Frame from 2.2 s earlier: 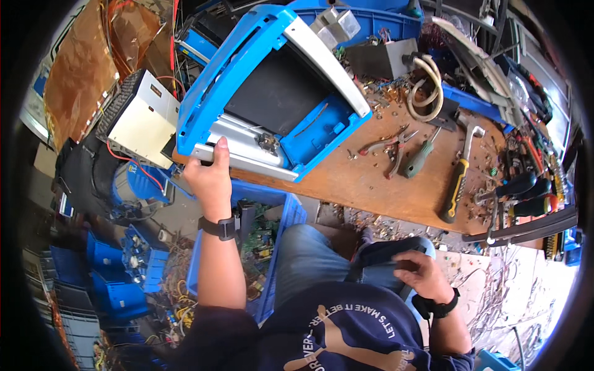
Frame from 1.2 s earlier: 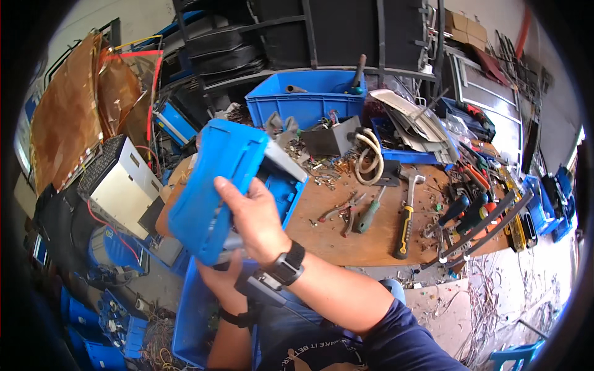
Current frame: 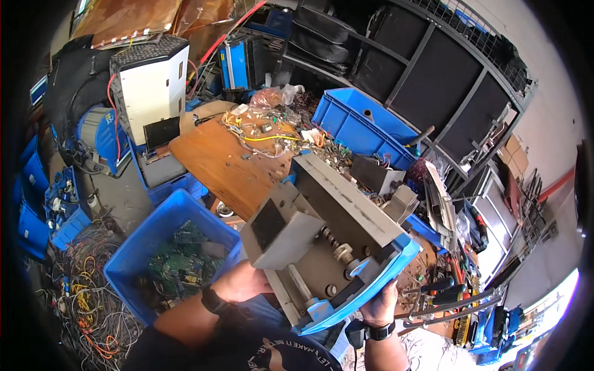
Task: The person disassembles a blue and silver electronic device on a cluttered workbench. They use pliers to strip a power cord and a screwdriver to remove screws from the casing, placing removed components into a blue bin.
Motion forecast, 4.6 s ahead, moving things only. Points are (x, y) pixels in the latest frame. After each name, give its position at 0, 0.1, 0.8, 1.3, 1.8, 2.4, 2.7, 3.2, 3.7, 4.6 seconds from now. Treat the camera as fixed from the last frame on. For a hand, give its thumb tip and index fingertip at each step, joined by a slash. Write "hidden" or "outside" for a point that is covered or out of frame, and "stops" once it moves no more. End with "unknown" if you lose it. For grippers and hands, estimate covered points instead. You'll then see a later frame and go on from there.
blue and silver device casing: (329, 243) (331, 245) (335, 246) (333, 246) (330, 250) (320, 250) (324, 237) (341, 196) (331, 174) (312, 175)
left hand: (267, 249)/(289, 255) (268, 251)/(290, 254) (278, 260)/(297, 259) (272, 261)/(291, 259) (260, 252)/(281, 250) (257, 240)/(283, 246) (263, 224)/(286, 231) (258, 208)/(261, 202) (311, 188)/(300, 132) (290, 175)/(276, 132)
right hand: (398, 282)/(376, 260) (397, 287)/(377, 264) (393, 294)/(382, 270) (387, 295)/(376, 276) (374, 303)/(362, 280) (368, 304)/(356, 276) (381, 265)/(362, 246) (387, 197)/(371, 190) (374, 159)/(362, 155) (345, 151)/(338, 154)

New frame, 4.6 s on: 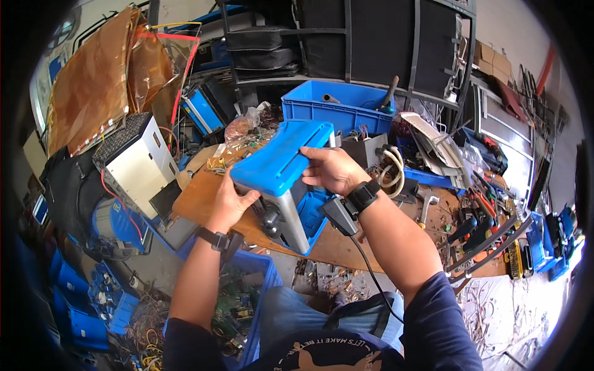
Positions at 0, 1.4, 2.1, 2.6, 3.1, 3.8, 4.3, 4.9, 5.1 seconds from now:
blue and silver device casing: (286, 184) (311, 181) (310, 182) (294, 179) (290, 180) stops
left hand: (264, 193)/(242, 162) (278, 184)/(277, 152) (272, 182)/(271, 149) (252, 163)/(253, 138) (248, 162)/(249, 137) stops
right hand: (303, 148)/(301, 154) (276, 229)/(283, 216) (270, 227)/(277, 215) (310, 266)/(314, 244) (352, 269)/(359, 258) (352, 272)/(355, 263) stops

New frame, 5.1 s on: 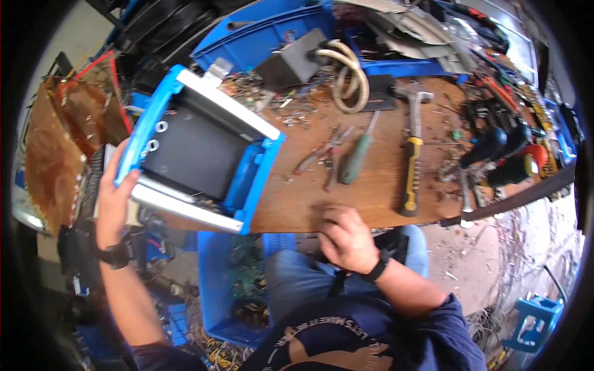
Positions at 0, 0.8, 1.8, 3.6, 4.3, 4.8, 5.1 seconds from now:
blue and silver device casing: (200, 153) (195, 154) (207, 153) (207, 151) (210, 150) stops
green-handled screwdriver: (357, 155) (366, 141) (293, 210) (272, 204) (272, 205) (270, 210) (270, 212)
left hand: (135, 172)/(131, 143) (138, 169)/(131, 138) (148, 188)/(137, 145) (154, 197)/(139, 153) stops
right hand: (325, 236)/(324, 227) (354, 165)/(354, 159) (305, 219)/(312, 207) (286, 217)/(293, 203) (283, 221)/(285, 204) (285, 231)/(284, 208) (279, 228)/(287, 211)

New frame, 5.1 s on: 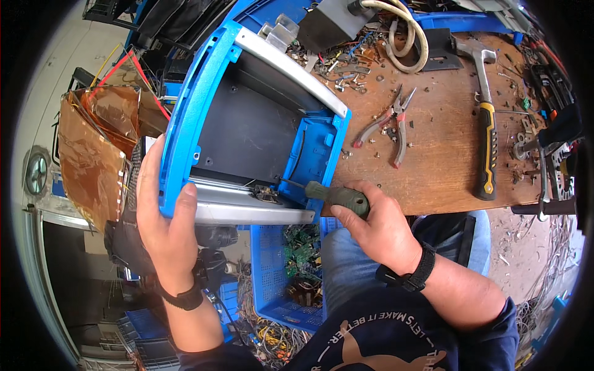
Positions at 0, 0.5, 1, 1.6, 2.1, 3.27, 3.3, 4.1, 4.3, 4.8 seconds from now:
blue and silver device casing: (252, 130) (248, 132) (250, 131) (250, 130) hidden (241, 129) (240, 130) (240, 130) (238, 131) (249, 129)
green-handled screwdriver: (329, 195) (325, 201) (327, 200) (324, 199) (324, 198) (321, 195) (320, 196) (320, 194) (307, 195) (310, 193)
right hand: (339, 213)/(348, 191) (344, 219)/(340, 193) (350, 224)/(338, 197) (348, 221)/(342, 196) (346, 221)/(339, 193) (331, 210)/(332, 189) (332, 213)/(331, 190) (327, 209)/(327, 194) (328, 220)/(324, 193) (326, 197)/(322, 209)

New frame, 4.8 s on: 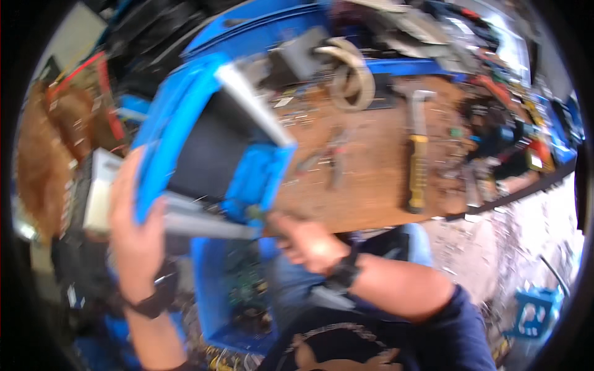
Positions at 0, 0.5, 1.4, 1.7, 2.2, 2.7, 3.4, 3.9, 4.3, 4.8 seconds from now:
green-handled screwdriver: (258, 216) (260, 213) (265, 209) (266, 205) (266, 202) (267, 204) (268, 207) (268, 206) (269, 208) (287, 177)
left hand: (154, 203)/(141, 153) (141, 207)/(132, 161) (157, 194)/(142, 145) stops
right hand: (273, 219)/(269, 231) (262, 225)/(272, 218) (277, 213)/(283, 199) (279, 210)/(289, 185) (282, 213)/(290, 189) (276, 209)/(290, 179) (278, 214)/(285, 189) (277, 217)/(288, 190) (285, 219)/(284, 200) (305, 185)/(311, 166)

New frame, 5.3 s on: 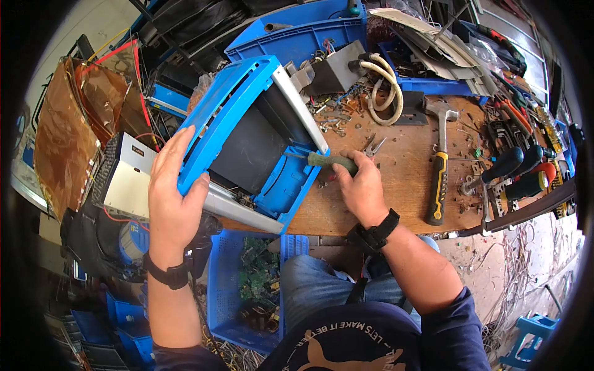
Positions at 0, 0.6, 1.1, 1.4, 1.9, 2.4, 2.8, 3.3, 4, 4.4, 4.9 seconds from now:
blue and silver device casing: (252, 147) (252, 147) (252, 146) (250, 147) (246, 146) (243, 148) (240, 148) (241, 149) (241, 150) (242, 147) (246, 148)
green-handled screwdriver: (325, 161) (323, 164) (320, 166) (319, 169) stops
right hand: (339, 166)/(346, 155) (335, 171)/(346, 161) (337, 161)/(335, 167) (334, 163)/(328, 171) (326, 184)/(325, 164) (332, 167)/(327, 177) (325, 169)/(328, 167) (328, 165)/(334, 162) (336, 161)/(339, 169) (332, 167)/(340, 169) (326, 177)/(340, 160)

